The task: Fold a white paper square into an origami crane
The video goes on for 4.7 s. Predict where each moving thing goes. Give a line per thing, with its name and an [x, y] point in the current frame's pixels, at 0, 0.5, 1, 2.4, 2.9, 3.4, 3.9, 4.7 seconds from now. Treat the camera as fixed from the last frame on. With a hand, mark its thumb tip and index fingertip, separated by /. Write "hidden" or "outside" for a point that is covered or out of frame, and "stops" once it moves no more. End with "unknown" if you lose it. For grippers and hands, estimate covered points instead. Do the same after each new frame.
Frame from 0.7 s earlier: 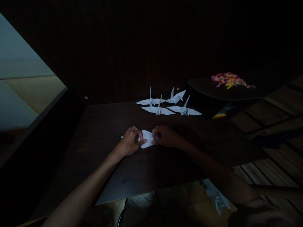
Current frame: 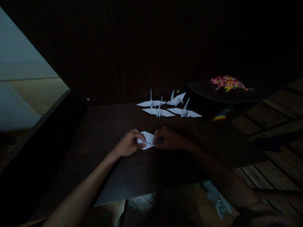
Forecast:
left hand: [146, 146]/[145, 144] [146, 146]/[144, 146] [146, 147]/[144, 146] [152, 144]/[143, 144] [150, 142]/[142, 142] [146, 141]/[145, 136] [143, 143]/[144, 142] [142, 141]/[148, 137]
right hand: [156, 146]/[154, 145] [156, 147]/[156, 149] [155, 148]/[156, 149] [156, 145]/[157, 143] [157, 145]/[159, 141] [155, 144]/[158, 142] [154, 135]/[155, 136] [147, 142]/[150, 142]

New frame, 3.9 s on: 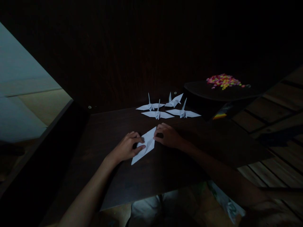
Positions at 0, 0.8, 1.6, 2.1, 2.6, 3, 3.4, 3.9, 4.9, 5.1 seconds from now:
left hand: [144, 146]/[145, 145] [143, 144]/[149, 140] [145, 146]/[149, 140] [146, 146]/[148, 141] [145, 147]/[149, 142] [145, 148]/[146, 136] [145, 146]/[145, 138] [146, 145]/[144, 137] [145, 144]/[145, 134] [145, 142]/[145, 133]
right hand: [155, 138]/[156, 139] [148, 145]/[151, 144] [151, 146]/[150, 140] [152, 152]/[150, 140] [152, 149]/[150, 141] [152, 154]/[149, 140] [152, 145]/[149, 140] [152, 144]/[148, 137] [150, 142]/[148, 134] [149, 142]/[147, 134]

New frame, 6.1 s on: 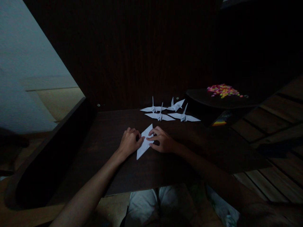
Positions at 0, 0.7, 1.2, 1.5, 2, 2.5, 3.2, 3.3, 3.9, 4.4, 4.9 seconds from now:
white diamond-shaped folded paper: [145, 141] [146, 141] [147, 141] [148, 141] [149, 141] [149, 143] [149, 143] [149, 143] [150, 144] stops
left hand: [143, 137]/[141, 139] [143, 140]/[145, 139] [144, 138]/[145, 135] [145, 139]/[146, 137] [148, 145]/[148, 140] [147, 143]/[147, 139] [148, 143]/[148, 144] [148, 143]/[148, 144] [148, 146]/[148, 148] [150, 151]/[148, 150] [150, 151]/[151, 146]
right hand: [150, 145]/[146, 140] [147, 142]/[145, 144] [148, 139]/[144, 135] [148, 139]/[146, 137] [148, 138]/[147, 137] [150, 140]/[149, 137] [149, 143]/[150, 144] [150, 142]/[151, 144] [154, 145]/[154, 147] [158, 154]/[151, 149] [158, 151]/[154, 149]

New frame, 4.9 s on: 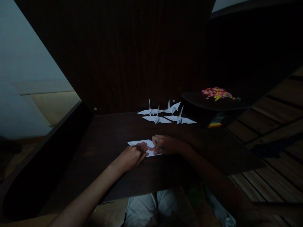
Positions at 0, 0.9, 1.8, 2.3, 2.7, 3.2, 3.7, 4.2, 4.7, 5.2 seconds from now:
white diamond-shaped folded paper: [148, 148] [148, 152] [149, 152] [148, 144] [152, 141] [155, 144] [156, 145] stops
left hand: [147, 154]/[148, 149] [143, 155]/[148, 154] [148, 153]/[146, 153] [149, 143]/[149, 143] [151, 141]/[150, 138] [155, 143]/[156, 140] [155, 142]/[158, 140] stops
right hand: [155, 154]/[151, 153] [154, 159]/[153, 156] [152, 152]/[154, 154] [155, 140]/[152, 135] [161, 122]/[158, 124] [154, 136]/[157, 135] [153, 136]/[158, 137] [154, 138]/[155, 137] [154, 137]/[158, 136] [152, 136]/[159, 136]

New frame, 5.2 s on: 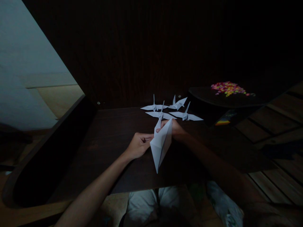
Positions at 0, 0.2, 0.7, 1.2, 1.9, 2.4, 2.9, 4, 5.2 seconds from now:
white diamond-shaped folded paper: [160, 143] [160, 143] [160, 145] [161, 146] [158, 149] [157, 149] [157, 152] [157, 154] [147, 133]
left hand: [159, 140]/[162, 139] [158, 137]/[161, 139] [160, 139]/[161, 140] [160, 139]/[162, 140] [158, 136]/[157, 139] [157, 137]/[157, 139] [158, 136]/[157, 140] [161, 139]/[158, 143] [148, 133]/[152, 128]
right hand: [156, 132]/[163, 132] [155, 132]/[162, 132] [156, 133]/[162, 134] [155, 129]/[161, 133] [153, 133]/[159, 134] [153, 133]/[160, 134] [152, 132]/[158, 134] [153, 131]/[160, 132] [157, 126]/[157, 127]

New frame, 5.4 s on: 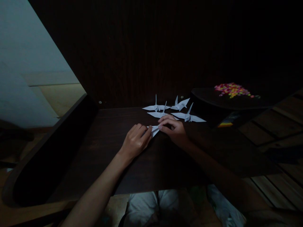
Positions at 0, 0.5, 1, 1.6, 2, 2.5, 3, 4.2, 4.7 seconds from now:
white diamond-shaped folded paper: [149, 134] [145, 135] [138, 136] [135, 136] [139, 138] [137, 136] [143, 141] [153, 133] [152, 132]
left hand: [151, 133]/[154, 129] [153, 135]/[158, 129] [152, 134]/[156, 130] [153, 136]/[157, 131] [153, 135]/[157, 130] [130, 114]/[130, 111] [140, 119]/[140, 120] [155, 134]/[150, 131] [155, 133]/[152, 131]
right hand: [159, 126]/[160, 129] [162, 125]/[161, 129] [160, 125]/[158, 131] [156, 128]/[157, 136] [161, 123]/[161, 135] [148, 141]/[147, 125] [146, 140]/[146, 139] [153, 130]/[154, 129] [153, 130]/[154, 125]

